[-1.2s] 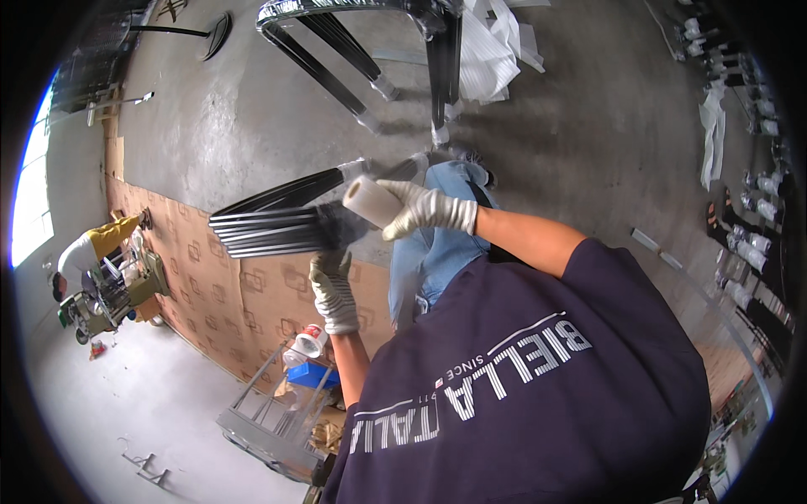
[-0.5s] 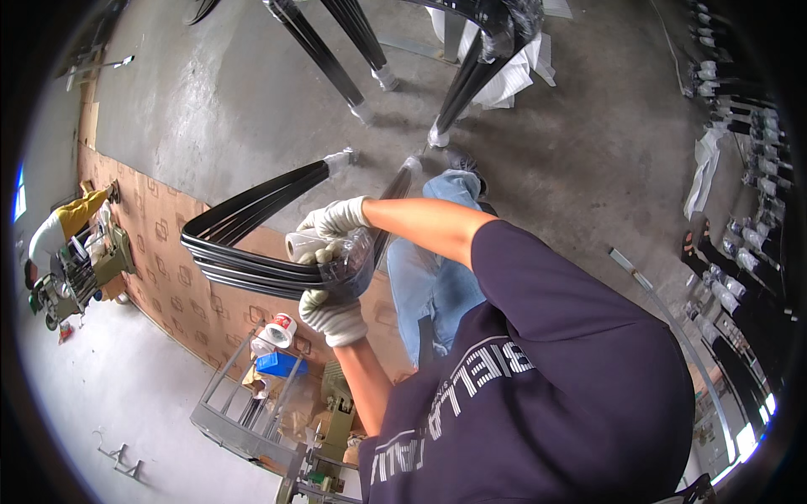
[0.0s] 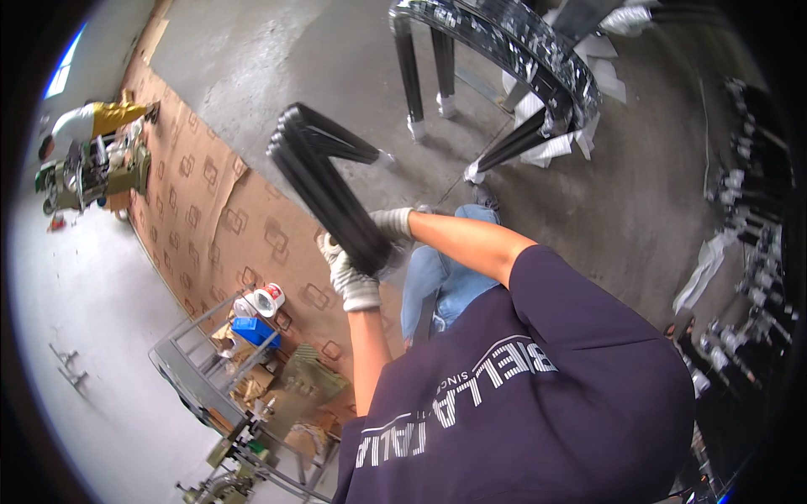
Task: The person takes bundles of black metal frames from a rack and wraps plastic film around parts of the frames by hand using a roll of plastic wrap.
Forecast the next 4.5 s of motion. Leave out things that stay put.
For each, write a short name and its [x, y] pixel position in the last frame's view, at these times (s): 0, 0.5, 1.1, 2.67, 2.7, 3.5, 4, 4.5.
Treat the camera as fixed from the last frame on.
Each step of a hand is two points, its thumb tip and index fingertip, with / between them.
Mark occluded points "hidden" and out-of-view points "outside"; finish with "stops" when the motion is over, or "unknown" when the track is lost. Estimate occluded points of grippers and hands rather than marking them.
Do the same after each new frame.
bundle of black U-shaped metal frames: [325, 193] [341, 200] [354, 177] [331, 186] [320, 189] [297, 178] [349, 187] [282, 192]
roll of plastic wrap: [346, 250] [346, 275] [424, 242] [331, 250] [325, 256] [373, 157] [317, 230] [274, 228]
left hand: [348, 238]/[336, 231] [358, 265]/[331, 267] [392, 215]/[389, 215] [342, 253]/[339, 254] [336, 256]/[332, 258] [280, 173]/[310, 144] [324, 230]/[327, 224] [277, 228]/[284, 225]
right hand: [353, 217]/[344, 229] [354, 211]/[335, 232] [401, 188]/[402, 208] [347, 176]/[341, 180] [334, 163]/[331, 166] [364, 171]/[366, 155] [349, 199]/[346, 210] [265, 171]/[259, 191]

